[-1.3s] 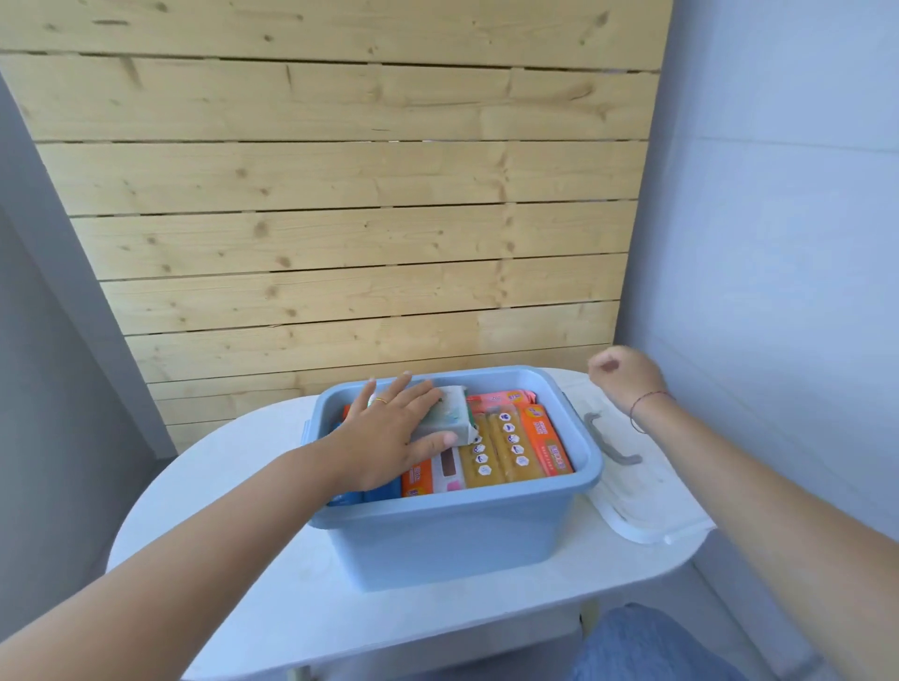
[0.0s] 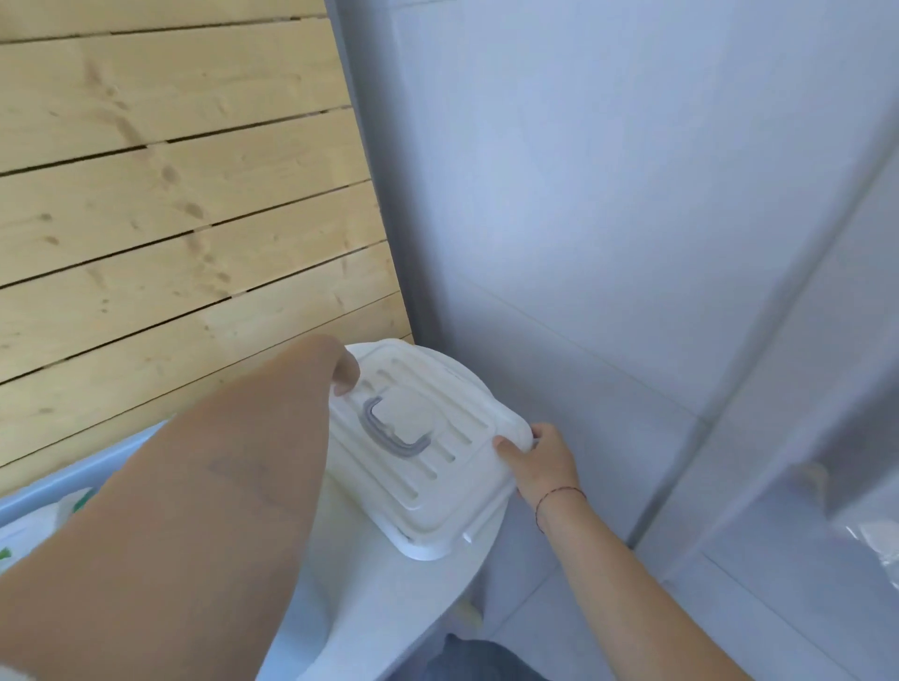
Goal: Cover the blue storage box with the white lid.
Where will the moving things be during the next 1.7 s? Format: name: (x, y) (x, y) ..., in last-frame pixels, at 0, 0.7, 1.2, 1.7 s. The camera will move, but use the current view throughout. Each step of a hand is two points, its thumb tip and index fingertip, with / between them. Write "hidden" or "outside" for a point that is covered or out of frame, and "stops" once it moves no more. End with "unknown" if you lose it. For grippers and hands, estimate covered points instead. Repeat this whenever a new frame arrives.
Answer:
white plastic lid with gray handle: (414, 435) (190, 348) (55, 588) (89, 575)
left hand: (332, 387)/(322, 375) outside outside outside
right hand: (497, 436)/(515, 433) (401, 320)/(403, 326) (213, 427)/(203, 394) (200, 426)/(251, 460)

